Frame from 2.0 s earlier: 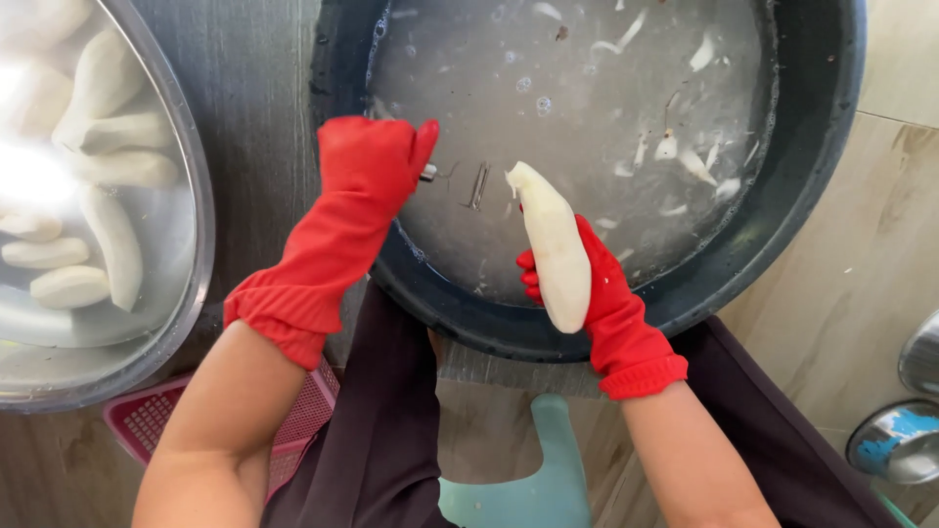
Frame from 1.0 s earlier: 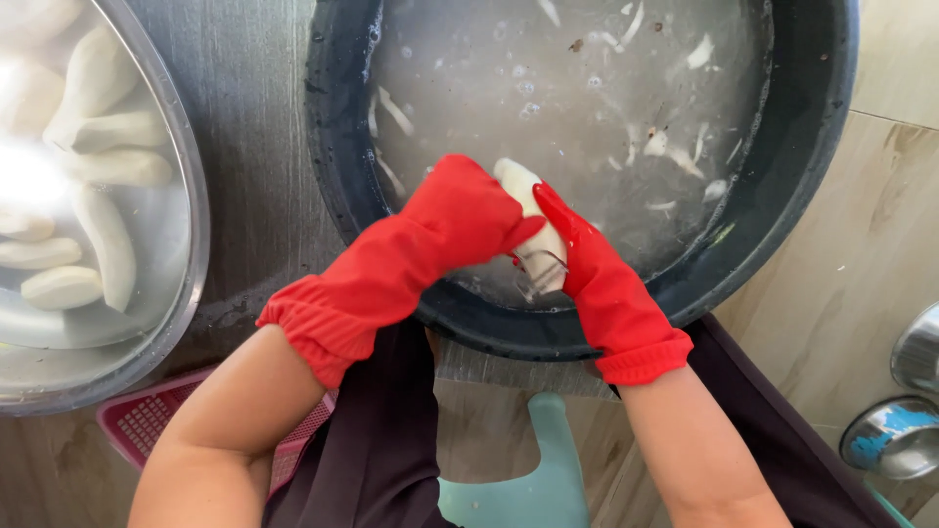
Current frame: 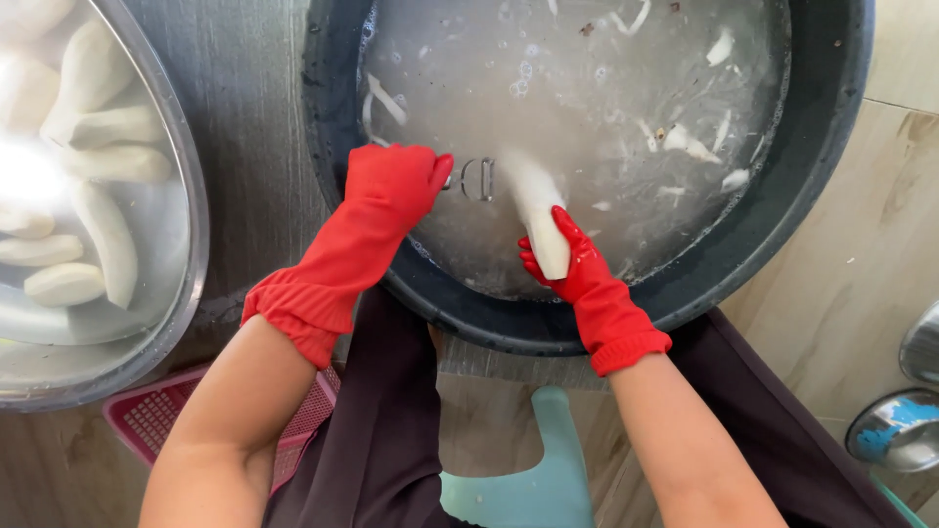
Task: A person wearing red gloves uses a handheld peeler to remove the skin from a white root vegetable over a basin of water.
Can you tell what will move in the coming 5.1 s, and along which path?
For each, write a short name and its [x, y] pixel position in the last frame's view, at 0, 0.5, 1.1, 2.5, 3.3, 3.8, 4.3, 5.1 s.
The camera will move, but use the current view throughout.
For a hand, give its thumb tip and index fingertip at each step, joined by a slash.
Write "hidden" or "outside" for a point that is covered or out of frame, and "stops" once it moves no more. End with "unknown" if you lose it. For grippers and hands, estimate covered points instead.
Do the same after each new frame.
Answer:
metal Y-shaped peeler: [461, 179] [482, 203] [440, 165] [471, 176] [451, 163] [518, 211] [477, 185] [459, 175]
long tapered white root vegetable: [538, 217] [526, 231] [541, 231] [547, 199] [534, 197] [526, 204] [538, 222] [545, 216]
left hand: [447, 170]/[419, 190] [462, 161]/[436, 182] [426, 124]/[390, 151] [458, 168]/[431, 189] [442, 161]/[415, 166] [503, 195]/[460, 208] [461, 176]/[414, 188] [436, 196]/[425, 197]
right hand: [561, 210]/[532, 233] [557, 212]/[510, 265] [563, 218]/[519, 258] [541, 190]/[560, 180] [521, 235]/[556, 183] [516, 244]/[526, 212] [534, 249]/[539, 215] [510, 230]/[534, 207]

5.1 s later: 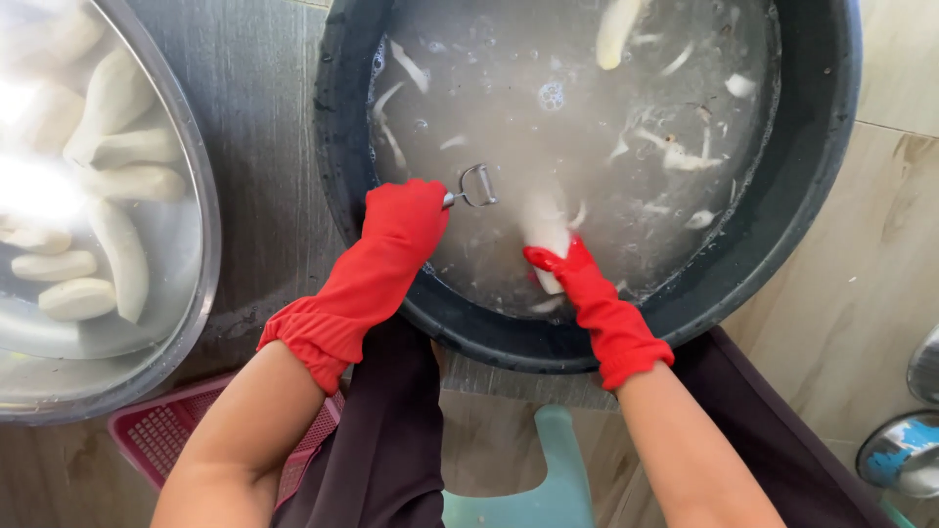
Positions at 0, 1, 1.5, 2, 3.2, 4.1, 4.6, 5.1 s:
metal Y-shaped peeler: [462, 194] [550, 220] [409, 277] [178, 352] [122, 412] [612, 326] outside outside
long tapered white root vegetable: [546, 235] [641, 164] [467, 109] [233, 206] [182, 271] [174, 204] stops
left hand: [440, 214]/[429, 215] [567, 309]/[556, 221] [482, 303]/[462, 262] [232, 324]/[259, 308] [118, 378]/[156, 373] [628, 328]/[676, 306] outside outside/[848, 508]
right hand: [511, 248]/[536, 225] [715, 320]/[675, 242] unknown

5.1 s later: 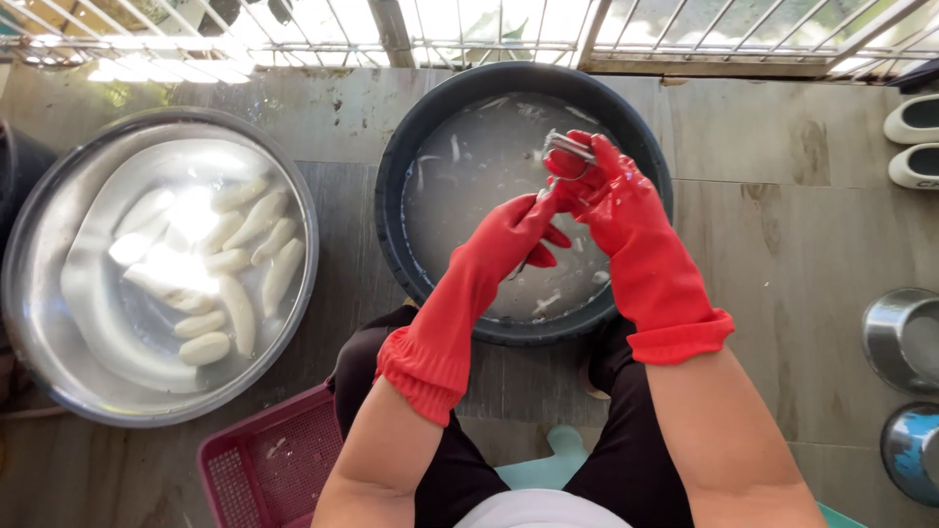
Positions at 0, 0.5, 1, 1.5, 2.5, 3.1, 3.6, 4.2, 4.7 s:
metal Y-shaped peeler: [556, 176] [533, 139] [482, 117] [484, 118] [314, 434] [358, 416] [363, 421] [355, 248] [508, 92]
curved brown-speckled root vegetable: hidden hidden hidden [233, 487] [366, 444] [370, 437] [374, 432] [370, 268] [543, 224]
left hand: [554, 194]/[564, 207] [533, 183]/[519, 160] [495, 167]/[493, 133] [497, 160]/[495, 136] [314, 428]/[320, 420] [350, 420]/[353, 420] [376, 429]/[375, 442] [410, 276]/[394, 255] [528, 140]/[519, 121]
right hand: [598, 144]/[584, 137] [653, 131]/[621, 124] [687, 119]/[657, 114] [685, 117]/[655, 113] [678, 138]/[664, 113] [687, 133]/[677, 129] [694, 140]/[686, 130] [572, 178]/[550, 177] [548, 210]/[528, 216]

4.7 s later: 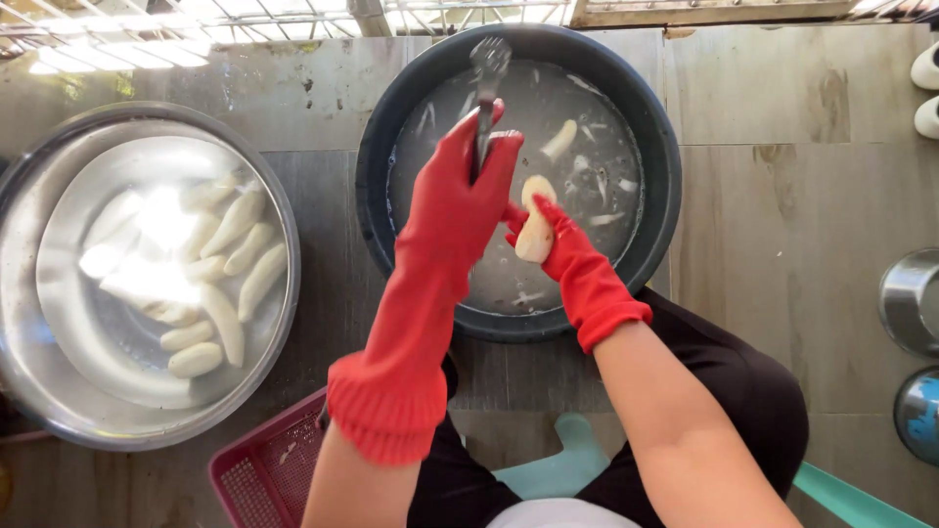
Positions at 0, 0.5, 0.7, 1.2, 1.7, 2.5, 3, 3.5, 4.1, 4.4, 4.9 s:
metal Y-shaped peeler: [487, 88] [489, 133] [494, 139] [515, 152] [577, 180] [622, 179] [616, 139] [649, 136] [635, 170] [641, 137] [617, 168]
curved brown-speckled root vegetable: [537, 220] [547, 247] [535, 269] [535, 236] [601, 142] [673, 119] [695, 112] [689, 103] [690, 109] [662, 114] [683, 113]
left hand: [514, 147]/[502, 120] [499, 169]/[491, 135] [502, 175]/[495, 136] [505, 180]/[499, 152] [552, 204]/[553, 162] [606, 199]/[624, 126] [634, 175]/[614, 140] [621, 181]/[630, 104] [578, 228]/[621, 138] [620, 176]/[625, 104] [600, 207]/[606, 148]
right hand: [542, 198]/[521, 205] [533, 264]/[558, 246] [519, 262]/[531, 261] [553, 208]/[529, 228] [632, 99]/[606, 114] [714, 113]/[703, 104] [734, 115]/[740, 103] [724, 114]/[747, 99] [704, 112]/[733, 98] [680, 116]/[705, 103] [670, 114]/[684, 106]

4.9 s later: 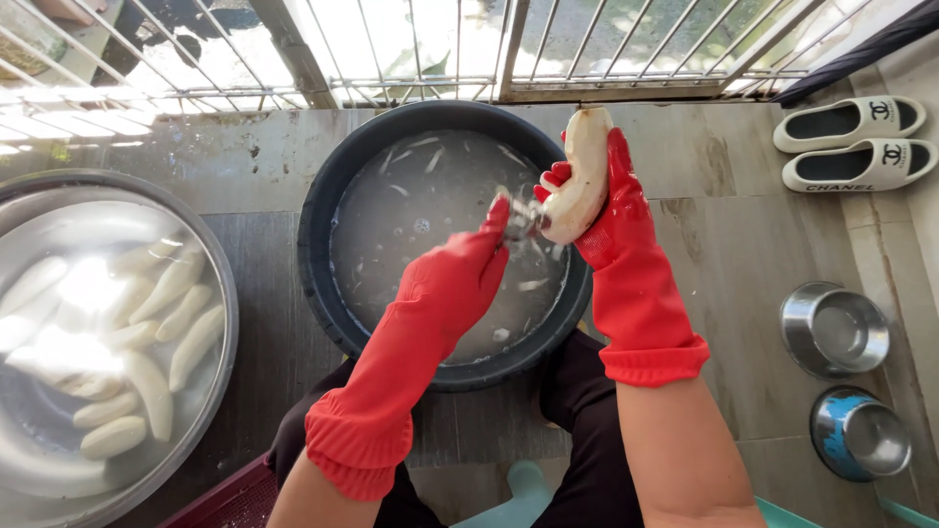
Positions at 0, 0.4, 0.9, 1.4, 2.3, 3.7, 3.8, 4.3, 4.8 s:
metal Y-shaped peeler: [516, 224] [534, 220] [535, 211] [519, 251] [515, 250] [532, 241] [529, 243] [525, 217] [519, 233]
curved brown-speckled root vegetable: [581, 176] [578, 176] [559, 179] [585, 168] [580, 171] [574, 192] [570, 200] [560, 191] [561, 185]
left hand: [504, 258]/[507, 207] [517, 255]/[523, 206] [512, 247]/[519, 185] [496, 273]/[504, 227] [487, 274]/[503, 225] [510, 268]/[519, 246] [509, 269]/[517, 249] [504, 249]/[509, 200] [507, 262]/[509, 243]
right hand: [581, 176]/[590, 169] [591, 156]/[580, 146] [592, 151]/[561, 148] [608, 165]/[589, 140] [621, 154]/[599, 143] [601, 181]/[582, 174] [604, 181]/[587, 169] [599, 173]/[568, 161] [615, 155]/[566, 151]

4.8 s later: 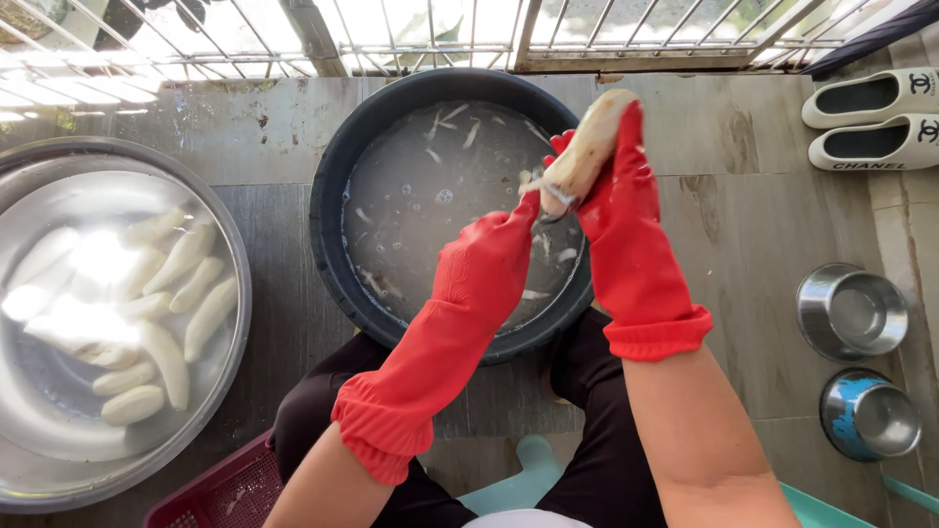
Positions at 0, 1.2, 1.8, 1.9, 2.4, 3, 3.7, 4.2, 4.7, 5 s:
metal Y-shaped peeler: [540, 202] [513, 202] [525, 198] [511, 223] [510, 198] [519, 176] [514, 169] [510, 224] [519, 179] [527, 165]
curved brown-speckled root vegetable: [585, 153] [573, 155] [562, 163] [572, 160] [564, 163] [543, 177] [536, 174] [585, 150] [554, 165] [543, 170]
left hand: [527, 232]/[528, 213] [494, 235]/[503, 196] [499, 234]/[512, 195] [486, 250]/[500, 213] [498, 231]/[499, 187] [507, 215]/[509, 169] [500, 210]/[502, 158] [490, 256]/[499, 222] [505, 218]/[507, 172] [510, 205]/[515, 154]
right hand: [647, 119]/[590, 116] [625, 120]/[583, 112] [583, 137]/[570, 126] [606, 135]/[589, 121] [602, 142]/[569, 127] [573, 150]/[547, 136] [576, 144]/[547, 127] [646, 111]/[602, 107] [575, 136]/[543, 123] [560, 144]/[540, 128]

